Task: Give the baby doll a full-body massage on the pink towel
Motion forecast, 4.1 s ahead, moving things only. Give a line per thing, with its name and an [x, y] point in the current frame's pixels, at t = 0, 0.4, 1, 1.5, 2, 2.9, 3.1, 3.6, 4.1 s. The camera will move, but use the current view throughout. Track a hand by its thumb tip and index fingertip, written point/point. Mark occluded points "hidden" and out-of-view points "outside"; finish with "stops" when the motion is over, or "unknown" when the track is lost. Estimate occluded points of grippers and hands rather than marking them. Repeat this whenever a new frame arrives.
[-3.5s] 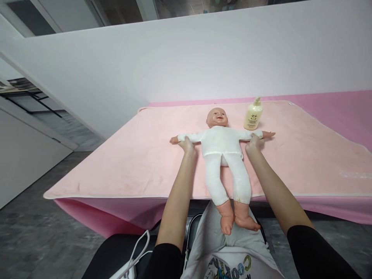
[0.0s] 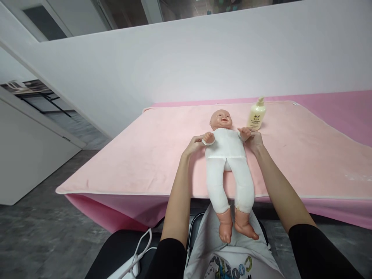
left hand: [209, 142]/[212, 140] [208, 134]/[206, 126] [206, 136]/[208, 133] [205, 135]/[202, 127] [207, 141]/[207, 134] [207, 134]/[206, 142] [208, 135]/[206, 143] [204, 134]/[204, 128] [207, 139]/[209, 134]

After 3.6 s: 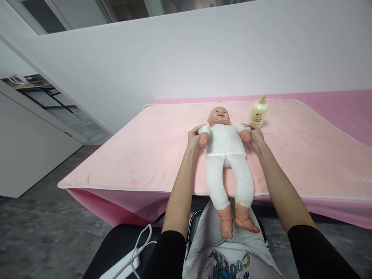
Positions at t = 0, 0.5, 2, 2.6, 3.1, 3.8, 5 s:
left hand: [205, 132]/[204, 126] [208, 137]/[209, 132] [209, 137]/[211, 133] [203, 130]/[202, 131] [207, 136]/[205, 140] [205, 139]/[208, 138] [207, 137]/[202, 141]
right hand: [245, 129]/[244, 126] [242, 133]/[239, 131] [243, 130]/[242, 128] [243, 126]/[243, 127] [238, 132]/[241, 138] unknown

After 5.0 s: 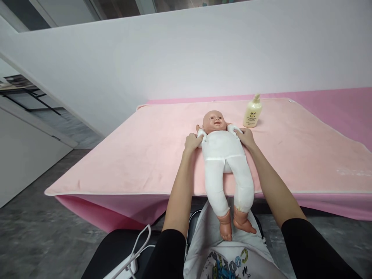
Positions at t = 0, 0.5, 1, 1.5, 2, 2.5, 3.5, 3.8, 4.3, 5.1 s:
baby doll in white bodysuit: [223, 152] [223, 146] [222, 148] [223, 150] [222, 148] [222, 145] stops
left hand: [203, 137]/[198, 141] [204, 139]/[207, 133] [202, 130]/[202, 133] [204, 133]/[202, 140] [203, 128]/[201, 126] [208, 137]/[208, 129] [202, 132]/[203, 134] [205, 143]/[205, 133] [208, 176]/[211, 163] [211, 166]/[206, 158]
right hand: [235, 131]/[238, 136] [242, 130]/[241, 129] [239, 126]/[239, 124] [234, 129]/[237, 133] [238, 125]/[238, 124] [234, 138]/[234, 129] [241, 125]/[240, 130] [239, 133]/[239, 128] [239, 130]/[239, 127] [235, 128]/[238, 116]

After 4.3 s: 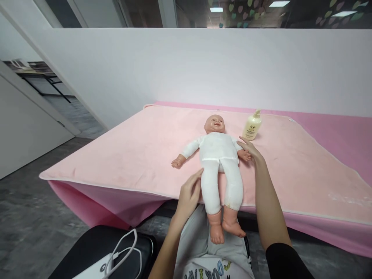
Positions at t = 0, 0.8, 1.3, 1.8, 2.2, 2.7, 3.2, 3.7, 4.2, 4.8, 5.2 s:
left hand: [200, 182]/[205, 170] [204, 173]/[200, 164] [214, 154]/[214, 143] [203, 210]/[205, 194] [206, 162]/[204, 148] [206, 166]/[205, 152] [201, 206]/[200, 191] [213, 153]/[214, 145] [202, 200]/[202, 184] [212, 152]/[212, 144] [212, 202]/[215, 187]
right hand: [237, 142]/[238, 139] [233, 139]/[237, 128] [222, 144]/[227, 138] unknown

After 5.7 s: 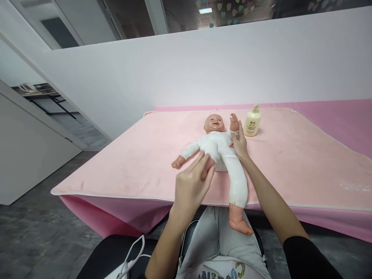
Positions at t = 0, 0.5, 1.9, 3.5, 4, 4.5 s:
left hand: [211, 168]/[210, 154] [220, 174]/[220, 158] [224, 214]/[226, 199] [199, 162]/[196, 156] [194, 140]/[199, 141] [189, 134]/[182, 129]

